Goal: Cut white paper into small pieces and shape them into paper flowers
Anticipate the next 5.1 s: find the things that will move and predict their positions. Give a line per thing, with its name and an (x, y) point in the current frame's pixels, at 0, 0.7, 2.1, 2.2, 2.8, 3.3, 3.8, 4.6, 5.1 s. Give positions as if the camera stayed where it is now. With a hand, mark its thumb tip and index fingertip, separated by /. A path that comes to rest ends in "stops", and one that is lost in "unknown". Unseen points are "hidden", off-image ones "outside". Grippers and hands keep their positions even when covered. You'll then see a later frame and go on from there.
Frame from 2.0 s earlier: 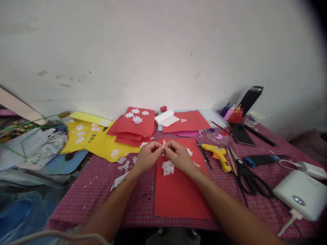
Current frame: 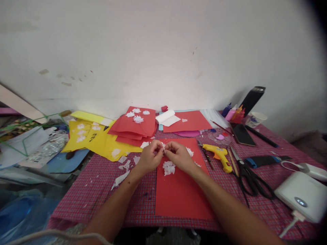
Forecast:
small white layered paper piece: (163, 146) (164, 146) (163, 144) (164, 145) (163, 144) (164, 145) (162, 144) (157, 140) (161, 146)
left hand: (162, 149)/(162, 150) (162, 148)/(162, 149) (160, 146)/(159, 147) (161, 147)/(160, 148) (161, 145)/(158, 146) (162, 145)/(161, 145) (160, 145)/(158, 148) (156, 140)/(156, 144) (161, 149)/(165, 148)
right hand: (165, 151)/(166, 152) (165, 148)/(166, 152) (165, 150)/(166, 150) (165, 150)/(166, 150) (167, 145)/(169, 152) (166, 147)/(165, 153) (169, 144)/(168, 150) (169, 148)/(165, 146) (173, 145)/(169, 145)

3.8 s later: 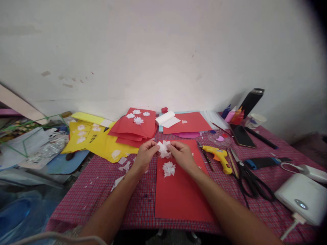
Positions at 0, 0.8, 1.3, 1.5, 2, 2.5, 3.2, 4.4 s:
small white layered paper piece: (162, 146) (157, 141) (161, 147) (155, 148) stops
left hand: (160, 146)/(158, 149) (156, 142)/(156, 145) (161, 150)/(165, 149) (152, 149)/(159, 144) (150, 149)/(153, 147) (151, 147)/(151, 151) stops

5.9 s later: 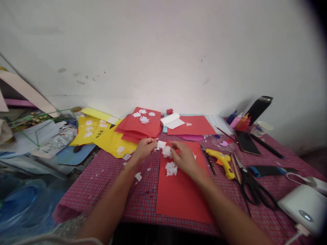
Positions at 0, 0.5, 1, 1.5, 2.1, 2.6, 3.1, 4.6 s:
small white layered paper piece: (161, 144) (165, 148) (168, 147) (167, 147) (167, 148) (167, 149) (168, 149) (169, 151)
small white paper square: hidden (162, 148) (158, 162) stops
left hand: (157, 144)/(156, 147) (159, 148)/(159, 150) (155, 157)/(154, 160) (166, 151)/(167, 146) (166, 147)/(165, 149) (168, 151)/(168, 150) (165, 149)/(168, 149) (166, 150)/(171, 149)
right hand: (172, 150)/(169, 145) (172, 148)/(172, 152) stops

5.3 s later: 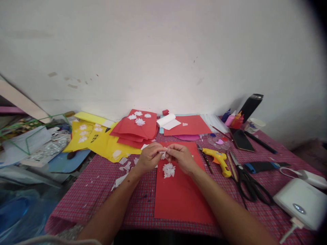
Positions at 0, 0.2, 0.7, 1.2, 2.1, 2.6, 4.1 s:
left hand: (162, 152)/(168, 151) (163, 152)/(168, 151) (163, 152)/(167, 151) (163, 150)/(165, 150) (164, 152)/(165, 153) (163, 152)/(163, 153) (162, 149)/(160, 151)

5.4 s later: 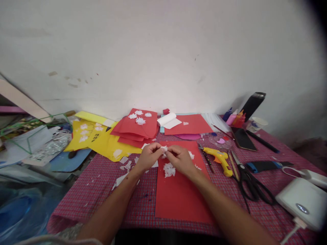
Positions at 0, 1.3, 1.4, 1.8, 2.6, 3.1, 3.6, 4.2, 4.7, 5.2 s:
small white layered paper piece: (164, 148) (158, 145) (158, 145) (165, 146) stops
left hand: (164, 149)/(162, 153) (157, 144)/(157, 148) (158, 144)/(158, 148) (165, 150)/(166, 152) (165, 150)/(166, 153) (165, 150)/(165, 155) (165, 150)/(164, 151) (165, 151)/(166, 150) (164, 150)/(166, 151) (164, 149)/(165, 150)
right hand: (168, 152)/(167, 157) (172, 152)/(169, 152) (173, 151)/(168, 150) (168, 151)/(168, 153) stops

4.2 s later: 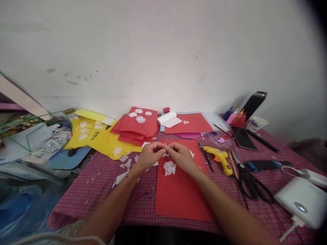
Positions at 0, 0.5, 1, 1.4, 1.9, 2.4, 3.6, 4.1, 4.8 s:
left hand: (165, 150)/(166, 149) (165, 148)/(166, 149) (165, 147)/(165, 149) (163, 146)/(164, 147) (168, 151)/(167, 149) (165, 147)/(165, 150) (165, 150)/(166, 152) (166, 149)/(166, 153) (160, 144)/(160, 149)
right hand: (167, 148)/(168, 153) (167, 148)/(169, 153) (168, 147)/(169, 152) (170, 146)/(172, 151) (169, 147)/(170, 151) (169, 146)/(171, 151) (168, 147)/(170, 152) (169, 146)/(168, 151) (171, 143)/(171, 148)

